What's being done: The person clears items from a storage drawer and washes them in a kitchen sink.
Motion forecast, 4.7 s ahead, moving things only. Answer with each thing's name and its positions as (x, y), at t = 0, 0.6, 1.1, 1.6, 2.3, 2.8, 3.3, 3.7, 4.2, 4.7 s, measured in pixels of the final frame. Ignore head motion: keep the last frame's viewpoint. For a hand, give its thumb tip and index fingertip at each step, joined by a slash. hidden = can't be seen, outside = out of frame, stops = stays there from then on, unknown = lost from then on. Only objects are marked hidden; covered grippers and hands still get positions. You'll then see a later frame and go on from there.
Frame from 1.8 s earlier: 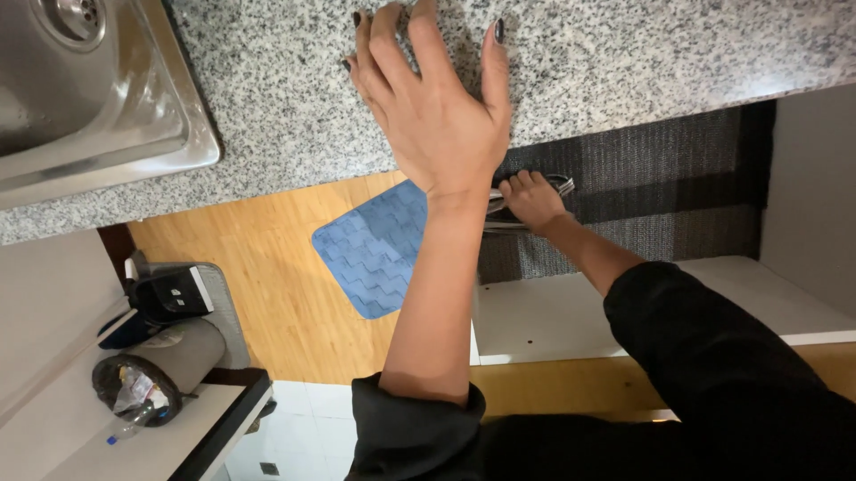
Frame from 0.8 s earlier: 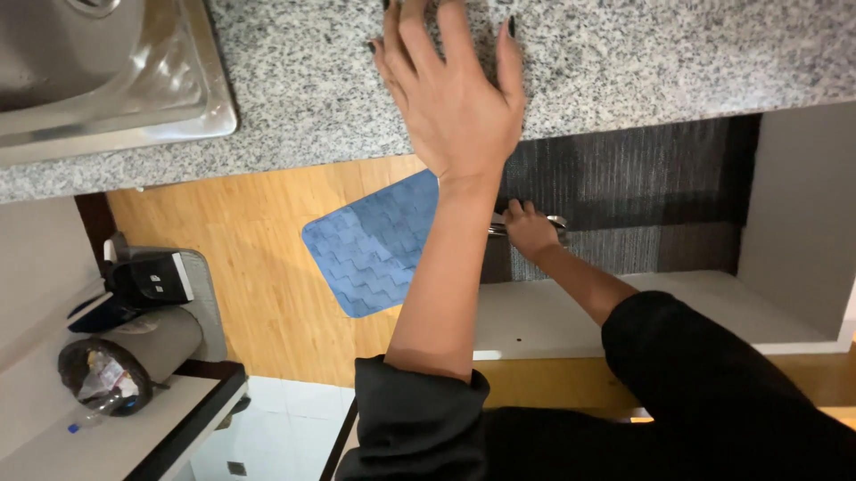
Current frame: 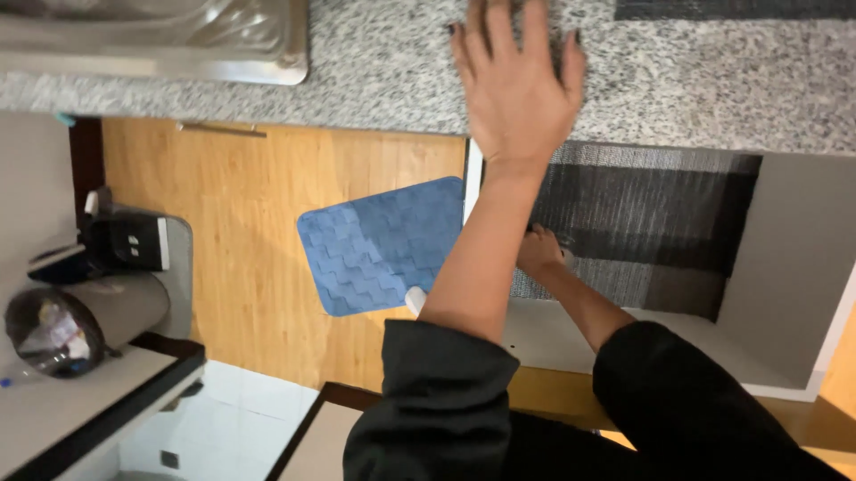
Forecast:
bunch of metal cutlery: (546, 249) (572, 271) (570, 274) (591, 287) (506, 166) outside outside stops
left hand: (569, 33)/outside (594, 109)/(566, 51) (587, 436)/(589, 422) (501, 454)/(507, 443) (295, 389)/(306, 378) (238, 300)/(240, 295) (225, 308)/(236, 289) (264, 332)/(273, 315) (355, 349)/(365, 330) (390, 342)/(397, 323)
right hand: (513, 251)/(513, 237) (525, 294)/(534, 277) (548, 310)/(557, 295) (535, 320)/(555, 294) (377, 240)/(402, 230) (3, 7)/outside (355, 316)/(359, 302) (475, 396)/(481, 384) (504, 406)/(503, 382) (472, 350)/(458, 327)

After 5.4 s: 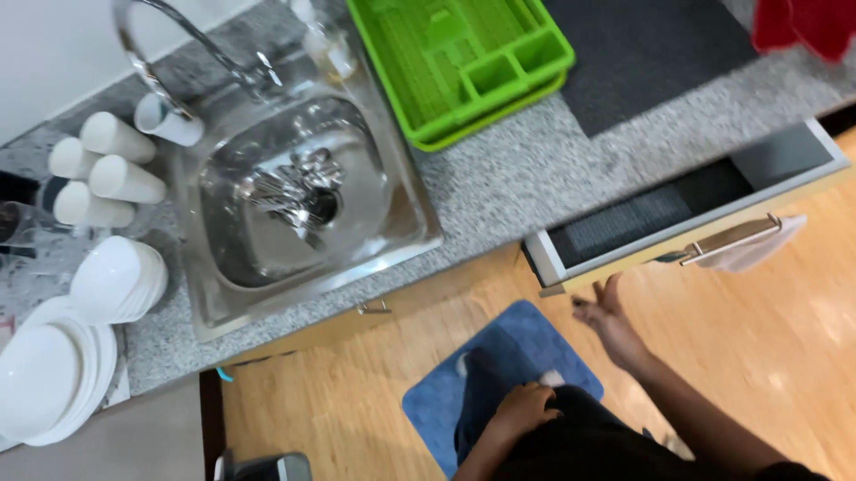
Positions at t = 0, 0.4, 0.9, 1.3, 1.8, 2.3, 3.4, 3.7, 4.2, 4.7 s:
white drawer with wooden front: (689, 214) (679, 185) (658, 161) hidden hidden hidden hidden hidden hidden hidden
left hand: (560, 413)/(553, 401) (542, 357)/(545, 340) (565, 302)/(575, 293) (684, 254)/(705, 252) (455, 195)/(444, 182) (386, 265)/(382, 251) (268, 295)/(268, 284) (278, 247)/(275, 235) (196, 162)/(168, 154) (187, 139)/(169, 132)
right hand: (580, 308)/(621, 270) (537, 283)/(558, 242) (535, 284)/(529, 270) (552, 243)/(526, 241) (570, 99)/(563, 62) (366, 290)/(357, 270) (285, 292)/(269, 290) (290, 248)/(274, 236) (277, 228)/(268, 228) (292, 226)/(287, 230)

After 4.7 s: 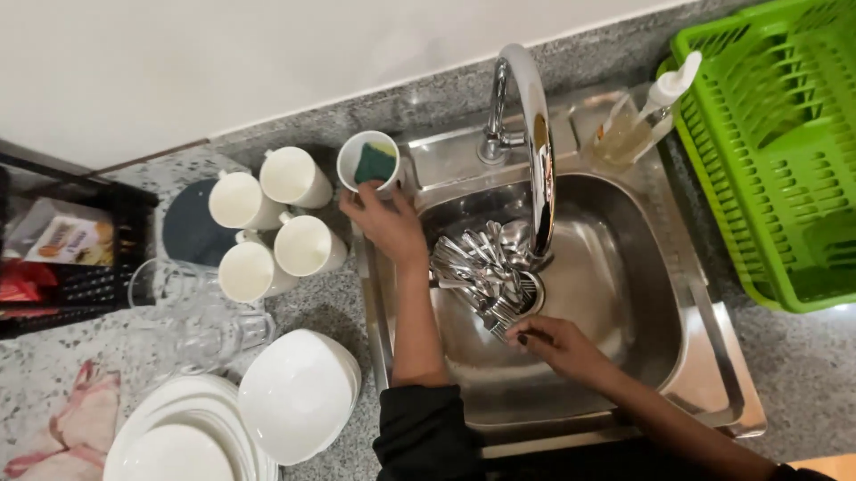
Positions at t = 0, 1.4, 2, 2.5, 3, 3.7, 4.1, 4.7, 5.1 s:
white plastic cup: (373, 166) (531, 272) (528, 275) (531, 283) (540, 311) (611, 199) (604, 134) (622, 114) (629, 112)
green and yellow sponge: (374, 163) (531, 276) (533, 279) (541, 280) (553, 310) (623, 199) (614, 132) (626, 114) (635, 112)
left hand: (392, 189)/(378, 182) (531, 310)/(529, 310) (530, 314)/(531, 315) (538, 323)/(538, 324) (548, 349)/(549, 352) (612, 242)/(615, 232) (604, 171)/(608, 161) (626, 153)/(629, 146) (632, 149)/(633, 147)
right hand: (522, 332)/(509, 333) (551, 121)/(538, 127) (532, 139)/(542, 150) (533, 128)/(531, 127) (634, 154)/(680, 123) (619, 118)/(682, 43) (629, 116)/(680, 56) (619, 116)/(670, 64) (620, 117)/(679, 50)

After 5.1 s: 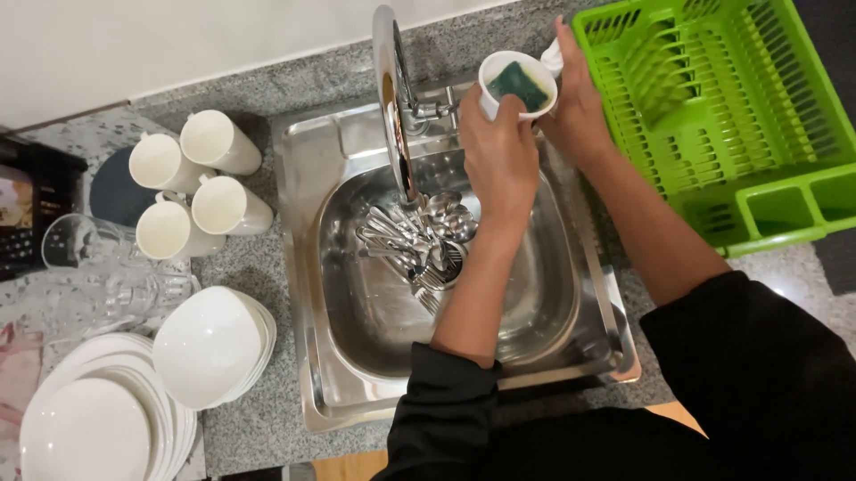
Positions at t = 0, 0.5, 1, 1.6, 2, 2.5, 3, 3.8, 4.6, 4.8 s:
white plastic cup: (518, 87) (522, 82) (499, 98) (490, 251) (498, 280) (492, 297) (496, 295) (491, 291) (495, 292) (497, 293)
green and yellow sponge: (519, 86) (521, 83) (502, 99) (489, 250) hidden hidden hidden (488, 279) (487, 279) (497, 288)
left hand: (517, 120)/(515, 117) (525, 117)/(516, 106) (506, 134)/(502, 126) (495, 280)/(486, 271) (500, 304)/(489, 298) (496, 316)/(488, 303) (495, 317)/(484, 310) (490, 308)/(483, 308) (489, 313)/(482, 311) (481, 315)/(480, 302)
right hand: (521, 94)/(560, 30) (524, 92)/(545, 41) (521, 95)/(558, 36) (498, 271)/(494, 259) (504, 290)/(498, 271) (485, 295)/(489, 283) (481, 291)/(475, 277) (487, 285)/(481, 271) (477, 279)/(486, 268) (496, 273)/(489, 262)

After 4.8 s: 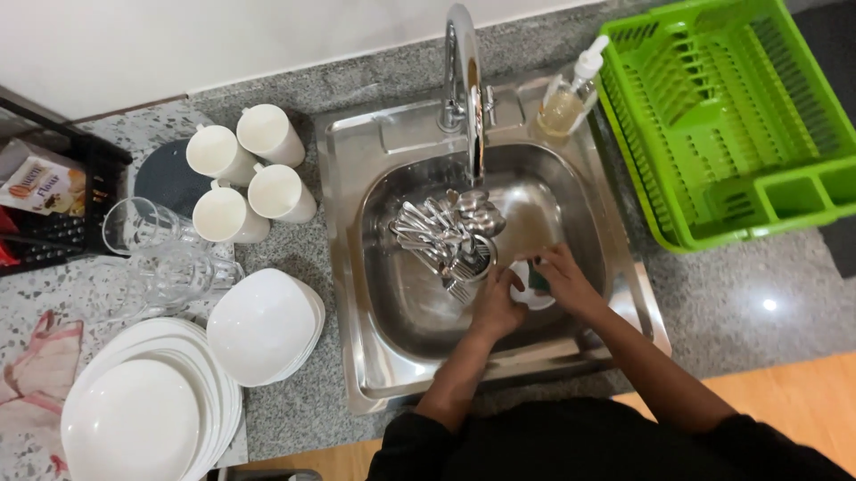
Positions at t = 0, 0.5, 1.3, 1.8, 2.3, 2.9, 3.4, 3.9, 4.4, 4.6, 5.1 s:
white plastic cup: (532, 282) (530, 280) (509, 280) (404, 174) (353, 136) (357, 150) stops
green and yellow sponge: (538, 274) (533, 265) (549, 260) (532, 279) (524, 284) (538, 274) (547, 273) (550, 296) (550, 262) (498, 247) (494, 292)
metal spoon: hidden hidden hidden hidden hidden hidden hidden (483, 240) (495, 242) (493, 242) (484, 276)
left hand: (519, 302)/(517, 290) (518, 282)/(503, 266) (492, 288)/(485, 267) (401, 196)/(374, 169) (352, 151)/(330, 150) (490, 242)/(497, 222) (480, 240)/(486, 225) (486, 249)/(487, 248) (487, 237)/(494, 233) (480, 240)/(484, 232) (458, 250)/(469, 254)
right hand: (537, 259)/(528, 251) (535, 266)/(519, 249) (549, 256)/(539, 247) (534, 282)/(523, 260) (529, 266)/(515, 256) (541, 246)/(532, 256) (559, 248)/(540, 256) (573, 269)/(541, 271) (551, 255)/(542, 227) (497, 261)/(499, 240) (495, 295)/(496, 289)

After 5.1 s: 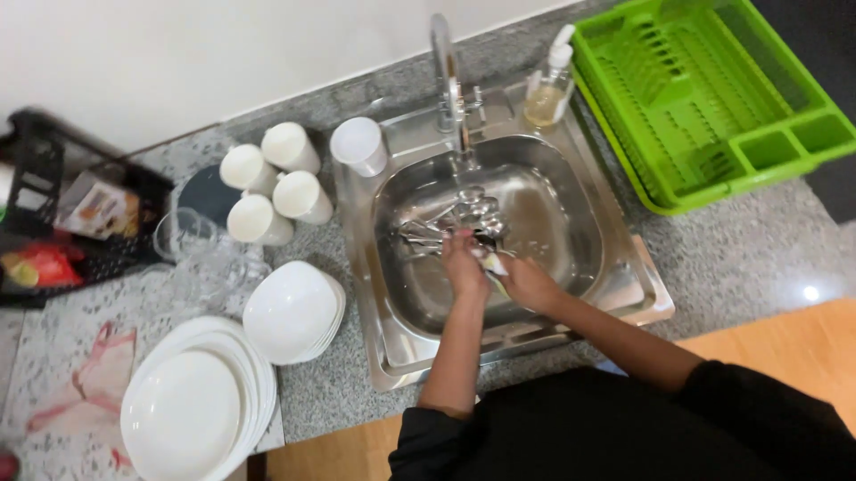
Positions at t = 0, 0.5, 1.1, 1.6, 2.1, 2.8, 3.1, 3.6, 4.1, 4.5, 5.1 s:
green and yellow sponge: (495, 266) (518, 205) (530, 226) (537, 220) (527, 230) (538, 237) (524, 210) (542, 205) (547, 219) (537, 230) (541, 222)
metal spoon: (481, 249) (505, 226) (506, 245) (514, 256) (507, 253) stops
metal spoon: hidden hidden hidden hidden hidden (431, 219) (503, 206) (514, 228) (505, 221) (508, 240) (508, 240)
left hand: (457, 231)/(467, 233) (501, 251)/(504, 236) (510, 267)/(521, 270) (510, 283)/(510, 286) (447, 236)/(451, 233) (440, 242)/(442, 237) (507, 233)/(512, 212) (516, 258)/(525, 256) (495, 264)/(504, 251) (481, 273)/(486, 272) (495, 258)/(501, 258)
right hand: (496, 268)/(497, 264) (516, 209)/(524, 195) (524, 228)/(526, 223) (539, 210)/(528, 205) (531, 219)/(517, 214) (543, 228)/(529, 223) (508, 222)/(513, 205) (529, 205)/(539, 203) (534, 213)/(542, 209) (526, 229)/(532, 223) (526, 220)/(532, 217)

